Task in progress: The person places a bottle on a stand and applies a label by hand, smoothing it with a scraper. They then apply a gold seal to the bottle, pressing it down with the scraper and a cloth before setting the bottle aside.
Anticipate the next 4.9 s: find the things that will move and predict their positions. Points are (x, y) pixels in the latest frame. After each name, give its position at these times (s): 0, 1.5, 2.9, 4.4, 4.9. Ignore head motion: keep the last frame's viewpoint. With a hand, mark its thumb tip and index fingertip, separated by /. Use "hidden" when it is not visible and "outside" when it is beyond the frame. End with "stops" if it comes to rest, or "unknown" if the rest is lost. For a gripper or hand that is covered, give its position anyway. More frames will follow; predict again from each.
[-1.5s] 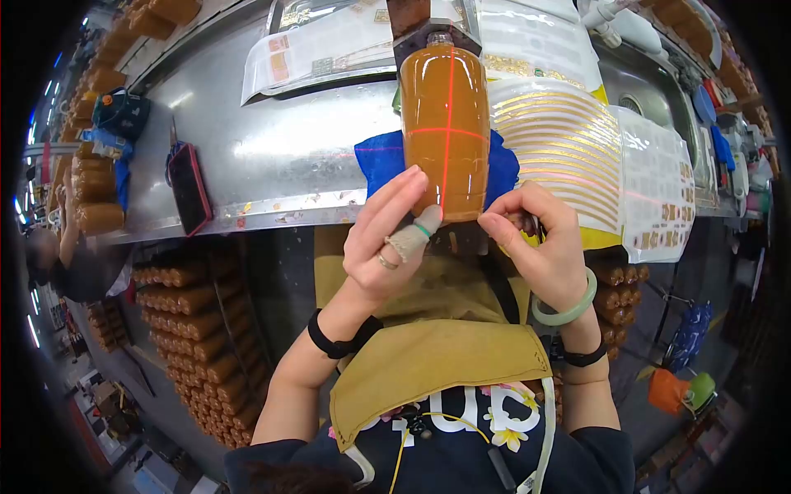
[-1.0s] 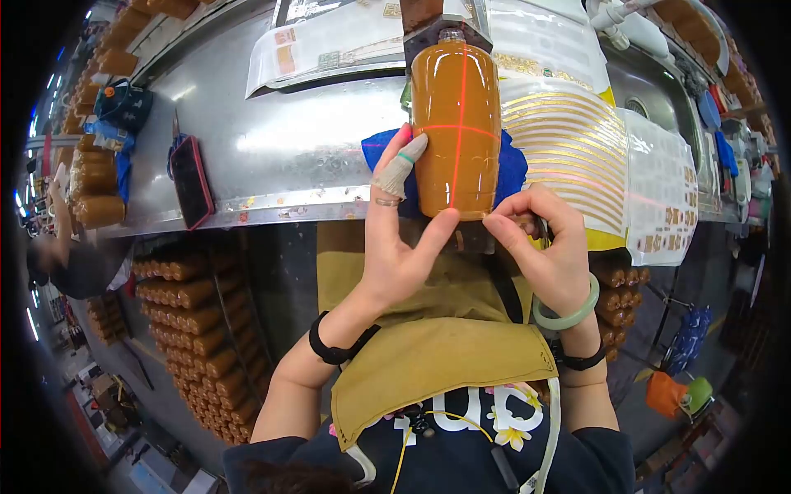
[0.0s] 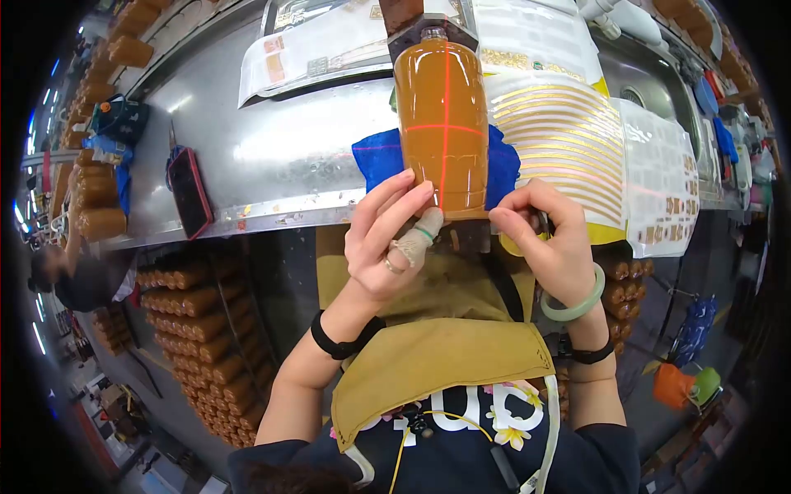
left hand: (432, 205)/(420, 220) (425, 212)/(434, 211) (449, 212)/(468, 200) (428, 206)/(426, 196) (446, 205)/(449, 212)
right hand: (496, 219)/(502, 216) (499, 217)/(506, 216) (493, 215)/(499, 212) (479, 212)/(491, 211) (485, 213)/(496, 206)

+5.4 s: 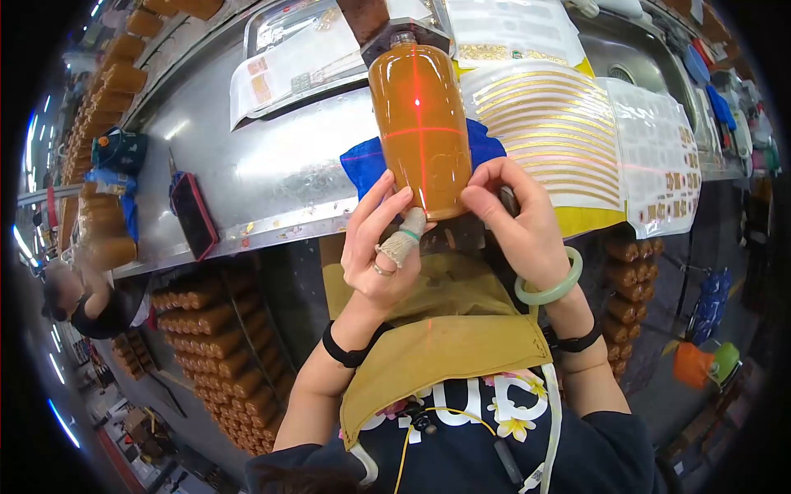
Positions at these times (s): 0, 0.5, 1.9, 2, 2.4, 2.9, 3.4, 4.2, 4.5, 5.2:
dark scraper: (508, 201) (504, 202) (547, 205) (555, 195) hidden hidden hidden (444, 77) (525, 172) (515, 172)
clear label with green logo: hidden hidden hidden hidden (503, 53) (503, 53) (549, 29) (384, 140) (434, 179) (439, 179)
left hand: (420, 207)/(407, 225) (419, 209)/(411, 220) (430, 211)/(432, 202) (440, 216)/(448, 203) (438, 214)/(388, 146) (425, 207)/(384, 145) (424, 210)/(375, 142) (310, 143)/(358, 88) (381, 208)/(366, 163) (391, 187)/(375, 146)
right hand: (463, 197)/(471, 189) (458, 204)/(469, 195) (556, 185)/(541, 168) (567, 169)/(546, 156) (567, 64)/(544, 49) (594, 30)/(589, 37) (584, 41)/(599, 47) (321, 123)/(369, 127) (474, 175)/(491, 182) (475, 175)/(481, 175)

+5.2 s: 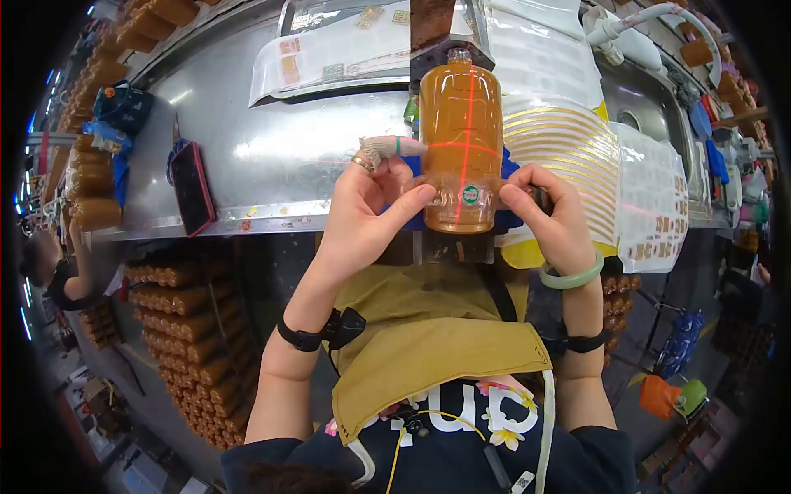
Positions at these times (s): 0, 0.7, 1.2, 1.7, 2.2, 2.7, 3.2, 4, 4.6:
dark scraper: (539, 199) (534, 200) (536, 197) (537, 198) (536, 197) (535, 196) (535, 196) (541, 189) (523, 200)
left hand: (427, 194)/(417, 151) (426, 193)/(416, 161) (427, 188)/(417, 161) (428, 187)/(418, 161) (428, 186)/(419, 160) (426, 187)/(416, 160) (431, 187)/(417, 161) (420, 185)/(410, 162) (457, 246)/(435, 180)
right hand: (504, 196)/(507, 197) (500, 196)/(500, 198) (501, 187)/(502, 196) (500, 187)/(500, 196) (500, 187)/(500, 194) (499, 188)/(498, 193) (499, 189)/(499, 193) (552, 175)/(543, 152) (459, 237)/(514, 133)

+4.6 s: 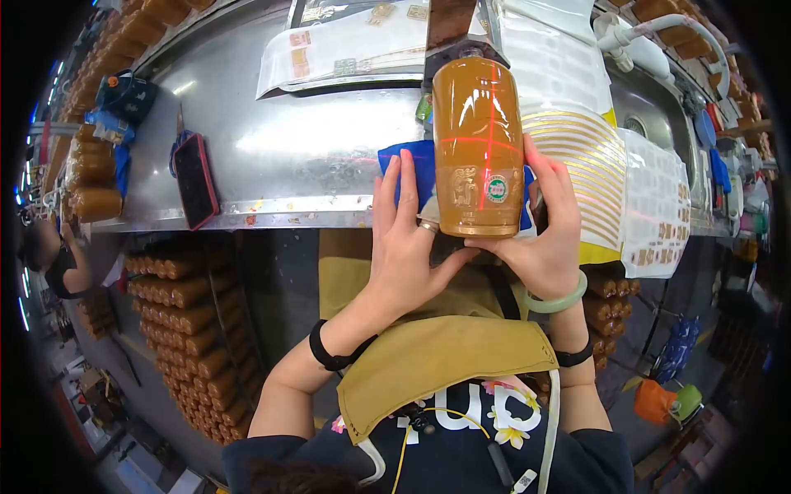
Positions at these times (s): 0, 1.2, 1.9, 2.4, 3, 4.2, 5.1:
dark scraper: (535, 204) (547, 187) (546, 193) (523, 207) (497, 200) (529, 129) (505, 160)
left hand: (467, 247)/(448, 180) (461, 225)/(486, 183) (466, 215)/(442, 138) (486, 184)/(440, 111) (470, 189)/(436, 120) (472, 223)/(413, 139) (456, 219)/(418, 145)
right hand: (470, 238)/(529, 136) (556, 183)/(558, 148) (556, 183)/(555, 165) (532, 191)/(527, 169) (507, 184)/(509, 157) (539, 141)/(541, 126) (514, 173)/(514, 163)

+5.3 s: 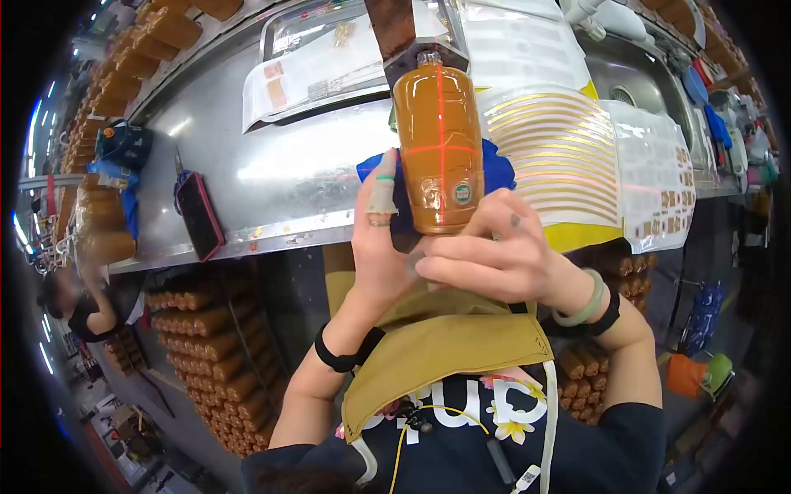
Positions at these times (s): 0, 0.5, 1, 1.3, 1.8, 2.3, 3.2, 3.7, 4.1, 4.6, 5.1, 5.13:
dark scraper: (483, 154) (531, 150) (475, 143) (484, 155) (427, 285) (501, 177) (531, 157) (511, 142) (485, 137) (452, 132) (468, 163) (482, 141)
clear label with green logo: (459, 194) (451, 193) (468, 190) (450, 193) (444, 195) (443, 194) (442, 195) (441, 195) (445, 190) (426, 195) stops
left hand: (442, 223)/(393, 155) (446, 214)/(455, 184) (446, 218)/(404, 164) (448, 222)/(394, 160) (444, 223)/(394, 162) (435, 222)/(427, 213) (457, 221)/(452, 177) (438, 212)/(448, 192) (460, 218)/(394, 160) (444, 220)/(383, 158) (440, 218)/(389, 154) (438, 217)/(390, 154)
right hand: (455, 266)/(439, 262) (530, 148)/(545, 132) (482, 174)/(481, 149) (493, 161)/(495, 142) (465, 268)/(453, 263) (508, 160)/(512, 150) (537, 157)/(548, 124) (520, 148)/(523, 120) (460, 246)/(441, 222) (480, 169)/(474, 147) (492, 169)/(481, 164) (491, 175)/(481, 171)

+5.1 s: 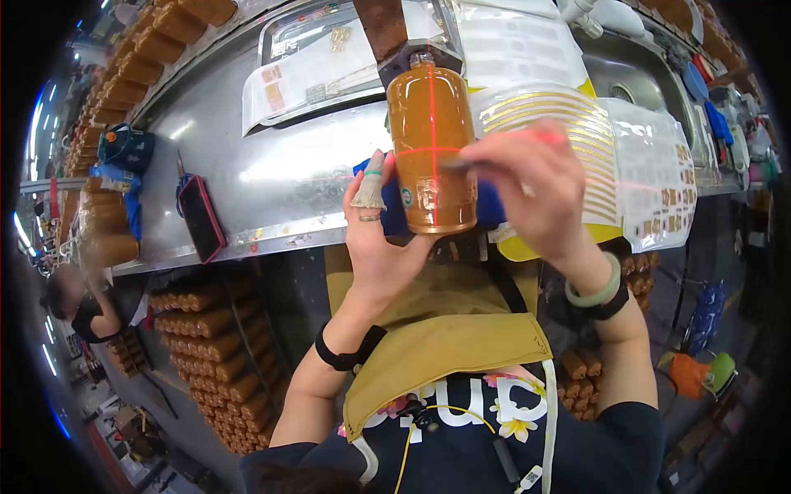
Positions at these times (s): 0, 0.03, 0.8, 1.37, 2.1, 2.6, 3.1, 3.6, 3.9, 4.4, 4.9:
dark scraper: (459, 164) (472, 141) (455, 260) (665, 169) (666, 152) (659, 149) (649, 144) (636, 138) (569, 149) (519, 105) (482, 78)
clear label with green logo: (417, 195) (417, 195) (428, 196) (435, 198) (433, 198) (434, 198) (434, 196) (446, 194) (452, 195) (441, 196) (444, 196)
gold seal decal: hidden hidden hidden hidden hidden (644, 230) (671, 258) (614, 111) (579, 107) (508, 105) (426, 111)
left hand: (435, 219)/(382, 156) (433, 218)/(383, 156) (427, 216)/(392, 156) (447, 222)/(421, 157) (441, 224)/(427, 160) (442, 223)/(425, 158) (442, 220)/(410, 153) (449, 226)/(398, 149) (449, 221)/(389, 145) (428, 152)/(390, 108) (448, 158)/(402, 100)
right hand: (483, 169)/(472, 164) (483, 176)/(472, 171) (483, 248)/(475, 250) (651, 151)/(644, 147) (655, 124)/(650, 125) (650, 227)/(657, 240) (665, 258)/(663, 257) (624, 133)/(621, 102) (555, 117)/(505, 65) (439, 132)/(344, 117) (434, 80)/(431, 66)

